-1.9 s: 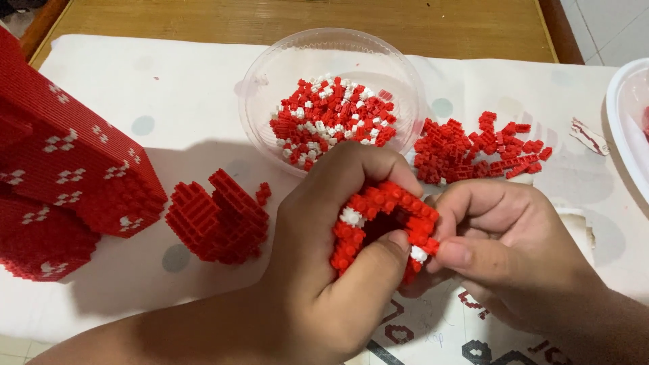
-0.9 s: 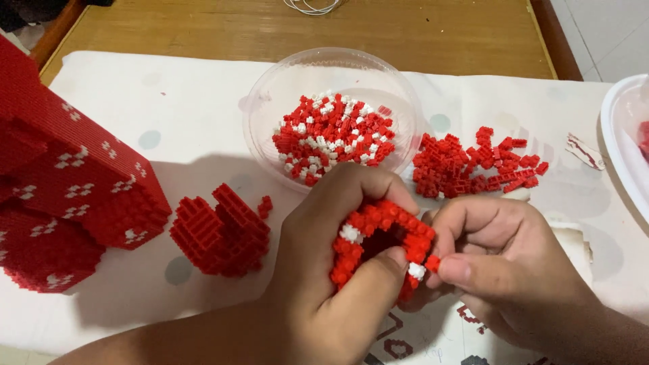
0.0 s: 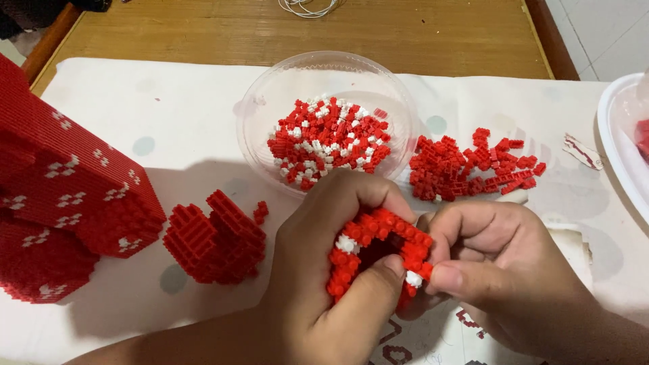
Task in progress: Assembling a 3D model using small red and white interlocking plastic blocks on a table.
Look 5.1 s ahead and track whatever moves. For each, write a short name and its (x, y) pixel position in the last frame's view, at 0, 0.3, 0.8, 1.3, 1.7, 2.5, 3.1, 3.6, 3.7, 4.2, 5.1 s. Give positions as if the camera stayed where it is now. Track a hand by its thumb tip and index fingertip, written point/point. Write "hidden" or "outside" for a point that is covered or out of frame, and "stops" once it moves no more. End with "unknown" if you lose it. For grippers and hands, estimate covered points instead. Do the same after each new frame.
hollow red block assembly with white flower marks: (380, 257) (382, 254) (382, 254) (381, 253) (379, 253) (380, 254) (378, 254) (378, 255) (384, 264) stops
small white plastic mallet: (515, 198) (515, 198) (515, 198) (515, 198) (515, 198) (515, 198) (515, 198) (515, 198) (515, 198) (515, 198) (550, 261)
left hand: (380, 271)/(401, 224) (383, 268)/(401, 224) (383, 267)/(400, 227) (384, 267)/(403, 228) (383, 265)/(400, 226) (382, 269)/(403, 228) (384, 266)/(400, 224) (390, 278)/(405, 230) (391, 277)/(409, 238) (367, 255)/(406, 236) (348, 228)/(405, 226)
right hand: (438, 278)/(443, 267) (439, 274)/(440, 266) (436, 269)/(439, 264) (441, 271)/(442, 265) (438, 274)/(439, 264) (435, 277)/(440, 264) (431, 272)/(434, 263) (431, 281)/(421, 210) (431, 290)/(394, 191) (428, 293)/(392, 216) (451, 255)/(407, 206)

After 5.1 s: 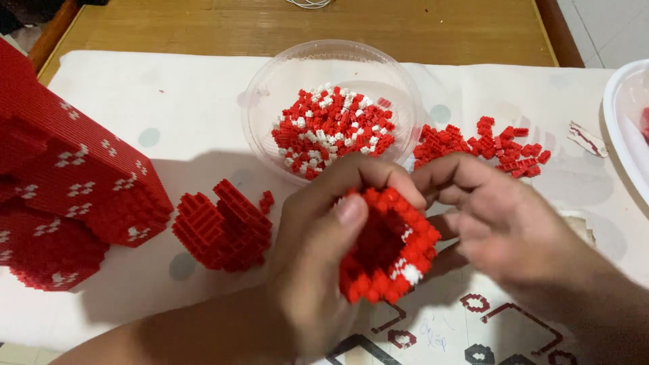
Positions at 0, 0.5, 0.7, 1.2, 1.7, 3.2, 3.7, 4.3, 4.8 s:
hollow red block assembly with white flower marks: (388, 245) (411, 322) (409, 332) (400, 322) (400, 325) (372, 310) outside outside (453, 295)
small white plastic mallet: (554, 240) (567, 263) (560, 246) (605, 261) (554, 339) (531, 286) stops
left hand: (355, 205)/(412, 206) (410, 263)/(463, 299) (419, 278)/(466, 318) (413, 265)/(444, 303) (412, 268)/(443, 307) (310, 132)/(445, 263) outside/(538, 323) outside/(539, 240) outside/(487, 249)
right hand: (457, 237)/(413, 190) (556, 224)/(552, 208) (566, 303)/(597, 266) outside outside outside/(547, 257) outside/(580, 346) outside (572, 326)/(624, 262)

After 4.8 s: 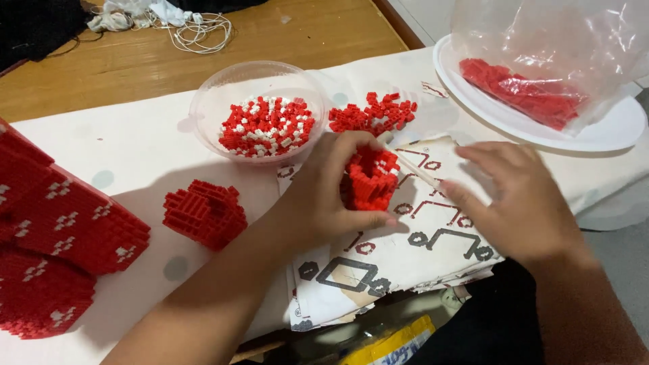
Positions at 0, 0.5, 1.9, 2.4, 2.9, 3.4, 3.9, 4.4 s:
hollow red block assembly with white flower marks: (371, 179) (376, 181) (372, 178) (363, 166) (393, 180) (410, 205) (401, 183) (387, 184)
small white plastic mallet: (418, 170) (415, 167) (441, 184) (439, 164) (407, 133) stops
left hand: (393, 228)/(378, 147) (381, 236)/(390, 144) (374, 223)/(384, 144) (351, 204)/(367, 115) (383, 227)/(370, 117) (416, 245)/(399, 162) (395, 214)/(391, 143) (368, 184)/(384, 148)
right hand: (447, 193)/(457, 149) (435, 187)/(438, 168) (484, 215)/(474, 189) (459, 182)/(453, 167) (429, 226)/(416, 146) (430, 234)/(432, 162) (489, 213)/(428, 128) (418, 237)/(434, 161)

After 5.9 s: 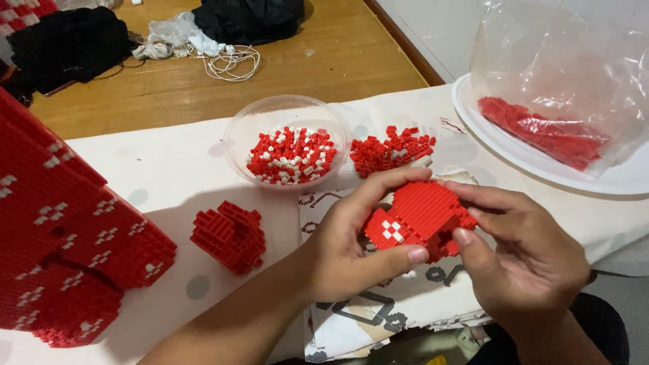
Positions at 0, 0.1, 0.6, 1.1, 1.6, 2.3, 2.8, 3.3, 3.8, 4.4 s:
hollow red block assembly with white flower marks: (421, 220) (417, 221) (434, 227) (438, 244) (445, 243) (426, 234) (439, 239) (441, 235) (431, 237) (433, 252)
left hand: (417, 260)/(426, 174) (418, 261)/(422, 178) (411, 282)/(429, 177) (416, 290)/(433, 194) (430, 294)/(440, 191) (429, 271)/(430, 211) (421, 287)/(434, 230) (427, 284)/(436, 228) (413, 275)/(435, 224) (428, 288)/(439, 187)
right hand: (458, 235)/(480, 235) (455, 240)/(476, 231) (475, 235)/(478, 188) (437, 308)/(465, 199) (440, 293)/(478, 197) (440, 292)/(467, 191) (452, 296)/(486, 200) (450, 291)/(483, 197) (454, 293)/(470, 200) (455, 314)/(478, 224)

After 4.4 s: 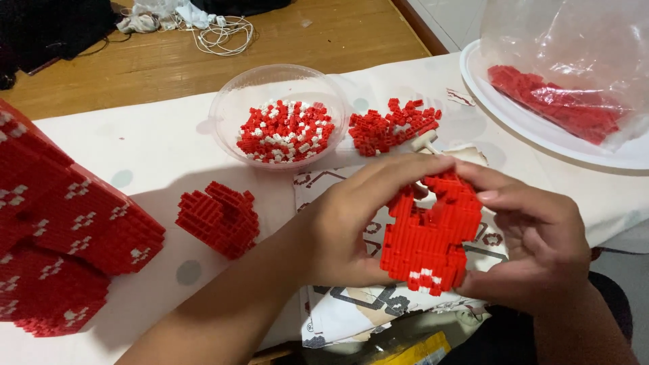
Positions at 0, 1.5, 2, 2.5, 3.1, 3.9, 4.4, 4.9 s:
hollow red block assembly with white flower marks: (431, 231) (428, 244) (430, 229) (431, 194) (415, 184) (398, 179) (402, 173) (410, 170)
left hand: (424, 270)/(439, 159) (422, 278)/(431, 157) (425, 263)/(421, 147) (398, 216)/(403, 146) (380, 193)/(402, 132) (384, 196)/(384, 128) (398, 204)/(391, 111) (397, 217)/(404, 133)
right hand: (453, 296)/(481, 200) (437, 293)/(457, 189) (436, 284)/(465, 173) (417, 251)/(476, 158) (417, 226)/(449, 176) (421, 256)/(445, 151) (424, 255)/(442, 163) (432, 251)/(446, 168)

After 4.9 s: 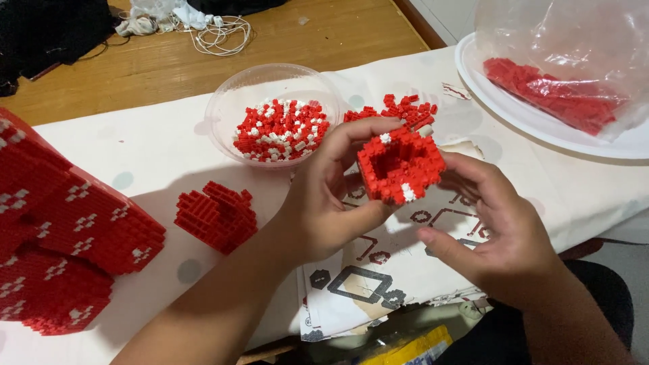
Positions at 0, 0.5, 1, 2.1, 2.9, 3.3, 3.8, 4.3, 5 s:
hollow red block assembly with white flower marks: (401, 165) (405, 181) (407, 188) (437, 138) (431, 116) (431, 129) (434, 148) (420, 130) (417, 128)
left hand: (390, 211)/(394, 128) (398, 209)/(408, 149) (384, 204)/(396, 145) outside (428, 158)/(436, 76) (419, 159)/(431, 94) (425, 175)/(426, 112) (426, 159)/(418, 106) (398, 132)/(412, 99)
right hand: (427, 245)/(440, 162) (448, 195)/(448, 149) (434, 234)/(403, 134) (439, 190)/(427, 100) (423, 158)/(442, 83) (440, 153)/(429, 96) (443, 145)/(426, 114) (462, 151)/(410, 111) (457, 138)/(408, 109)

